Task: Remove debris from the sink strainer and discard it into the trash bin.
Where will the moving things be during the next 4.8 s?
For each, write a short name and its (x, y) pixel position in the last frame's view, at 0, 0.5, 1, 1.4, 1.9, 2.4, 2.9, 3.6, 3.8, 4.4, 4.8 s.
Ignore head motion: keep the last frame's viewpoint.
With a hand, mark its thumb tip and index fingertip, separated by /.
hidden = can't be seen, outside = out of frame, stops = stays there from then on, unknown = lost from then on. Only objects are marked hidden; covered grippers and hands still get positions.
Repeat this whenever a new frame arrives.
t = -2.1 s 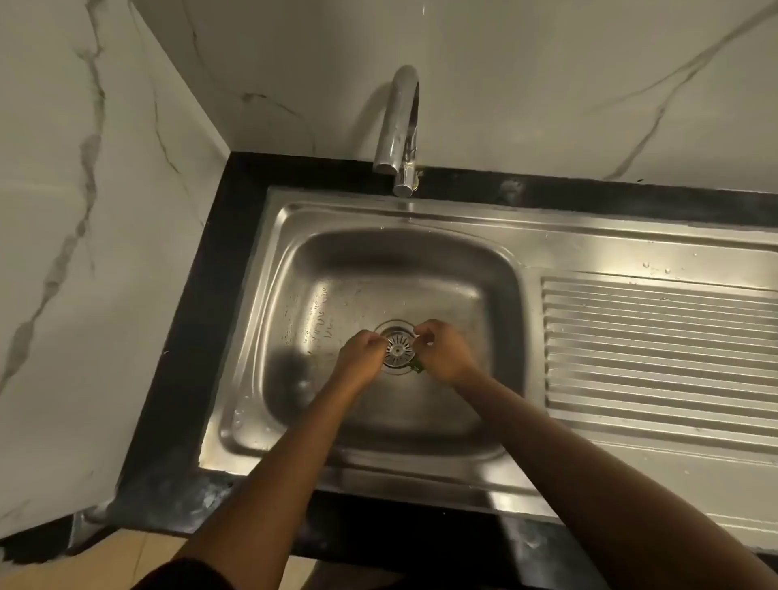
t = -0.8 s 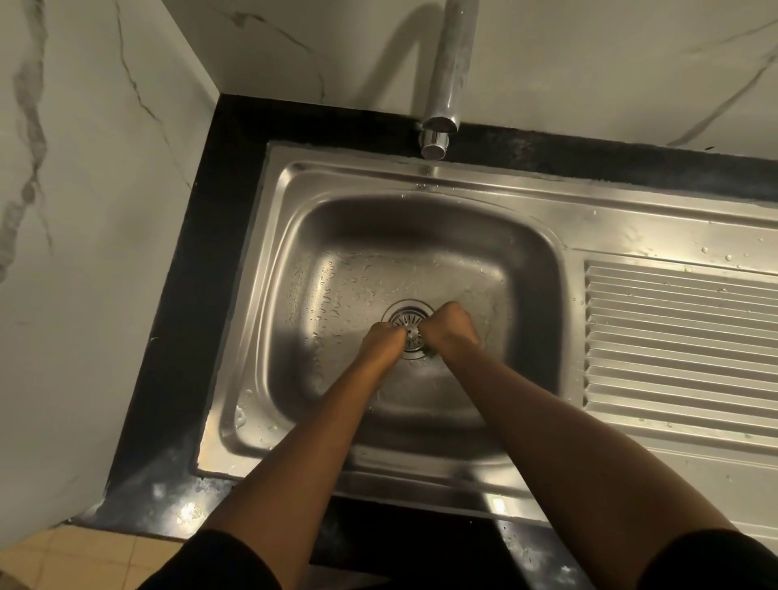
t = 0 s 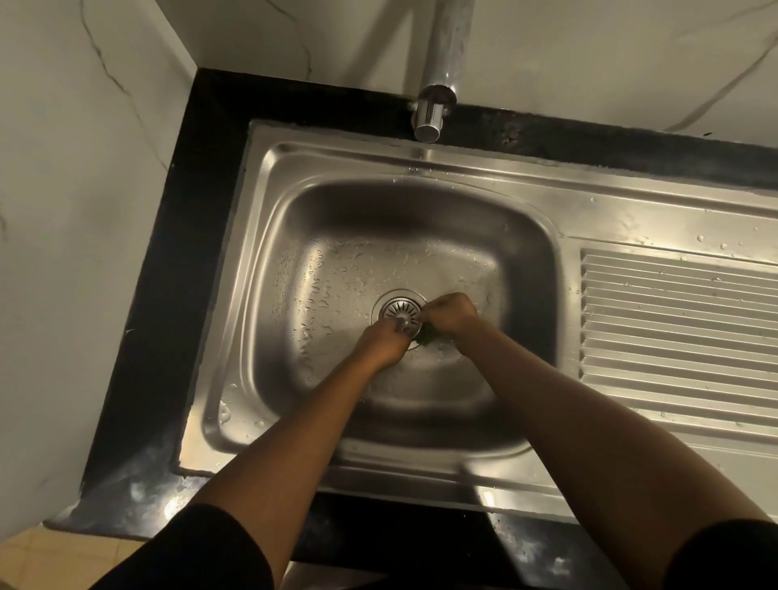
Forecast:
round metal sink strainer: (402, 317) (400, 314) (415, 284) (492, 214) (537, 150) (534, 142) stops
green leafy scraps: (427, 333) (427, 333) (427, 333) (427, 333) (427, 333) (427, 333) (427, 333) (425, 325) (425, 323) (424, 317) (442, 318)
small white scrap: hidden hidden hidden hidden hidden hidden hidden hidden hidden (382, 325) (369, 339)
left hand: (406, 330)/(407, 328) (383, 323)/(377, 303) (385, 292)/(384, 277) (458, 216)/(457, 204) (505, 163)/(498, 154) (497, 155)/(485, 137) (405, 285)/(401, 262) (384, 341)/(388, 324) (381, 340)/(385, 320) (391, 341)/(391, 315) (384, 355)/(389, 325)
right hand: (421, 322)/(422, 323) (417, 306)/(418, 311) (435, 288)/(438, 292) (520, 227)/(522, 224) (557, 176)/(564, 161) (556, 175)/(565, 156) (477, 287)/(466, 278) (417, 353)/(386, 320) (423, 348)/(397, 319) (426, 331)/(416, 323) (436, 345)/(431, 330)

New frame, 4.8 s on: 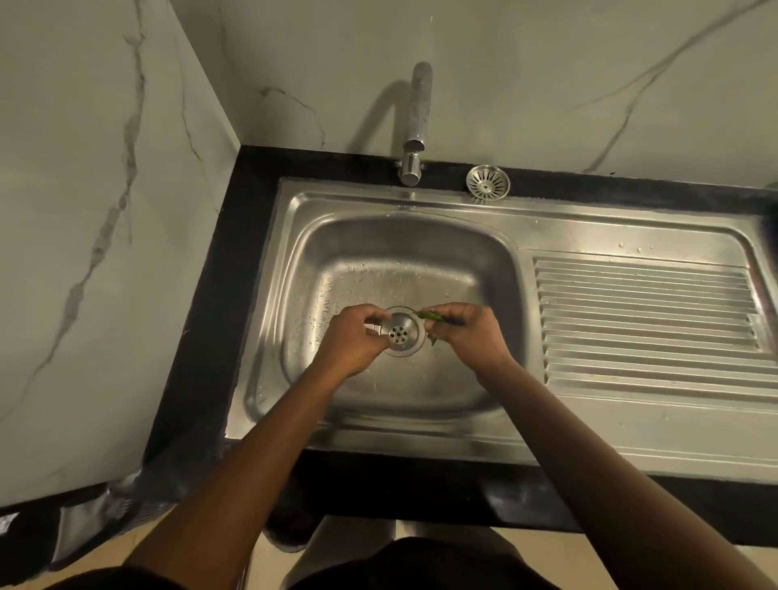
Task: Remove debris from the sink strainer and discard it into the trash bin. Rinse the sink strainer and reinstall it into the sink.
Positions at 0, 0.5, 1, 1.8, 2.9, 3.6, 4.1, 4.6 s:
green leafy scraps: (433, 320) (415, 340) (325, 396) (273, 500) (304, 511) (304, 511) hidden hidden
small white scrap: (376, 328) (365, 365) (293, 480) outside hidden hidden hidden hidden
left hand: (388, 340)/(391, 317) (383, 365)/(380, 346) (275, 494)/(271, 474) outside outside (227, 538)/(230, 519) (368, 409)/(371, 394) (423, 344)/(427, 335)
right hand: (428, 327)/(423, 315) (419, 365)/(411, 355) (316, 474)/(302, 467) outside (240, 572)/(232, 572) (272, 519)/(262, 516) (416, 403)/(409, 398) (463, 347)/(457, 344)

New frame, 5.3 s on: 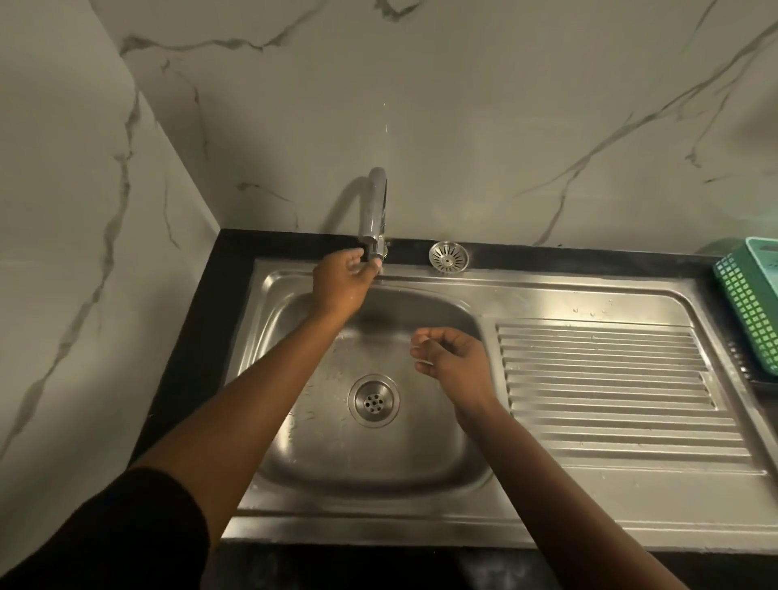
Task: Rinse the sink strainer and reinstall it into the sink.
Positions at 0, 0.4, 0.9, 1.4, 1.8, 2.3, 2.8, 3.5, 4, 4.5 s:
round metal sink strainer: (449, 257) (449, 257) (449, 257) (448, 258) (397, 308) (368, 311) (358, 310) (369, 308) (361, 299) (387, 288)
left hand: (380, 259)/(366, 258) (380, 242)/(369, 254) (367, 258)/(364, 259) (347, 313)/(349, 308) (355, 298)/(361, 294) (352, 314)/(357, 316) (345, 323)/(348, 319) (355, 293)/(364, 296) (351, 308)/(358, 300) (367, 285)/(378, 290)
right hand: (421, 340)/(415, 338) (431, 330)/(425, 327) (441, 289)/(443, 287) (451, 270)/(455, 274) (413, 312)/(414, 306) (392, 304)/(381, 308) (371, 294)/(362, 290) (390, 299)/(380, 293) (376, 278)/(366, 276) (405, 266)/(399, 258)

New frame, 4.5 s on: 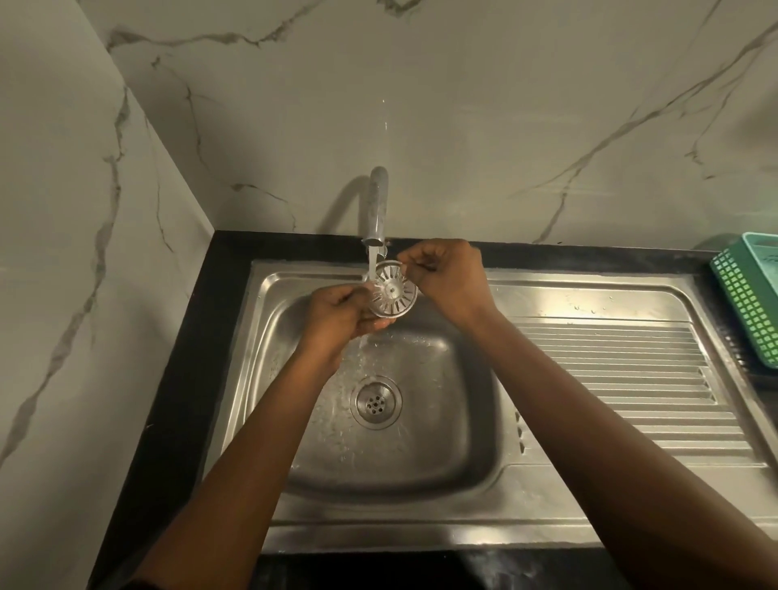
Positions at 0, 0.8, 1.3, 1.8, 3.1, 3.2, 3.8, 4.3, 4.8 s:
round metal sink strainer: (391, 290) (368, 296) (393, 308) (399, 331) (378, 385) (376, 393) (378, 401) stops
left hand: (371, 287)/(382, 292) (356, 306)/(361, 297) (365, 284)/(373, 285) (362, 271)/(354, 244) (360, 389)/(358, 384) (356, 396)/(358, 391) (354, 405)/(360, 403) (352, 405)/(356, 404) (370, 382)/(373, 381)
right hand: (410, 267)/(403, 259) (382, 274)/(375, 265) (416, 309)/(414, 298) (417, 330)/(412, 318) (406, 385)/(399, 385) (403, 394)/(397, 391) (401, 398)/(395, 394) (399, 394)/(391, 394) (396, 389)/(389, 385)

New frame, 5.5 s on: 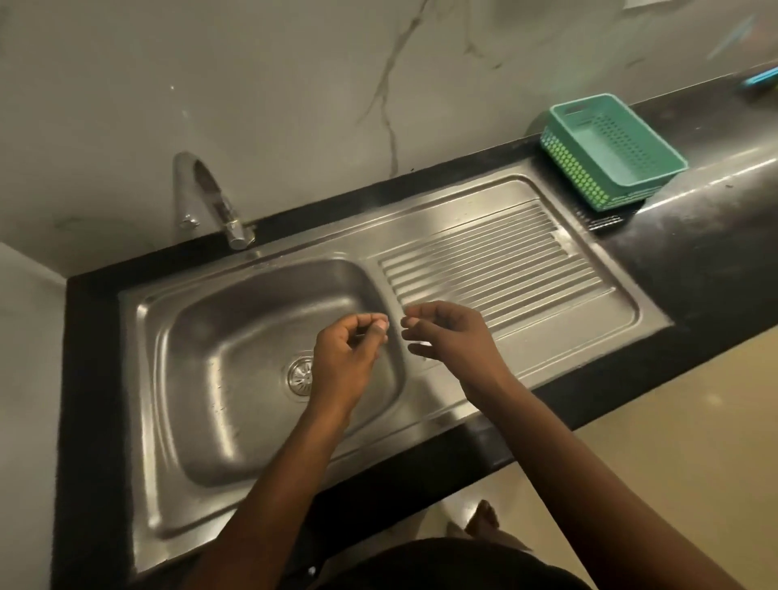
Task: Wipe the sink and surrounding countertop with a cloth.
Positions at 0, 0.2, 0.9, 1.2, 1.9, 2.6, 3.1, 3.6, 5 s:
green cloth: hidden hidden (645, 155) (645, 155) (607, 161) (595, 160) (628, 118) (579, 206) (566, 264)
left hand: (381, 321)/(386, 319) (464, 321)/(468, 316) (617, 280)/(616, 273) (627, 244)/(630, 237) (643, 231)/(642, 224) (608, 248)/(604, 238) (610, 232)/(610, 223) (565, 252)/(563, 246) (497, 280)/(494, 274)
right hand: (413, 324)/(408, 319) (500, 324)/(491, 315) (651, 283)/(642, 274) (668, 234)/(660, 226) (615, 174)/(618, 165) (593, 163)/(593, 158) (622, 114)/(620, 110) (578, 199)/(559, 200) (578, 276)/(555, 259)

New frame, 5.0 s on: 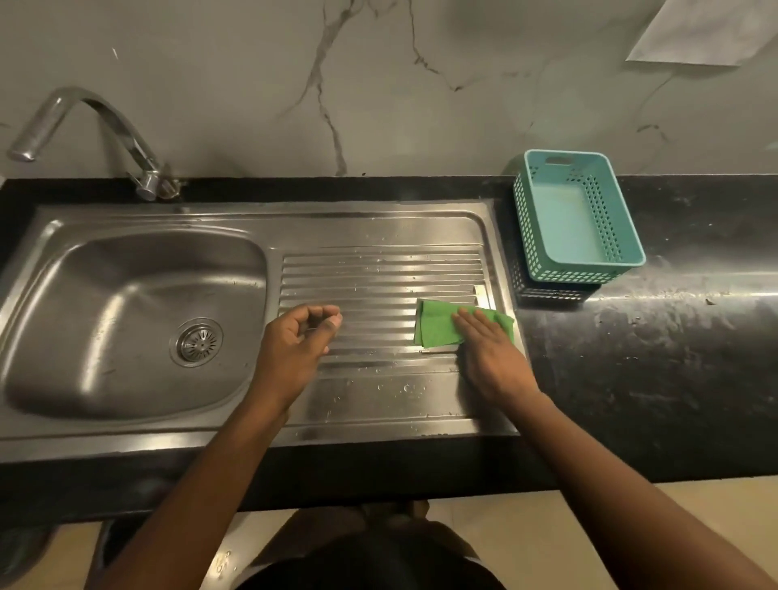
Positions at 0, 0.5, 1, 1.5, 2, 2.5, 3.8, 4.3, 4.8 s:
green cloth: (459, 325) (332, 344) (463, 338) (305, 364) (459, 349) (302, 372) (286, 413) (429, 411) (296, 423)
left hand: (334, 316)/(336, 308) (294, 321)/(299, 313) (293, 327)/(299, 318) (289, 325)/(296, 318) (289, 314)/(298, 307) (276, 317)/(285, 311) (292, 320)/(299, 314) stops
right hand: (468, 343)/(460, 316) (298, 368)/(299, 322) (472, 357)/(472, 329) (269, 389)/(272, 344) (464, 366)/(469, 339) (273, 401)/(280, 355) (283, 441)/(296, 412) (409, 415)/(428, 426) (304, 437)/(304, 427)

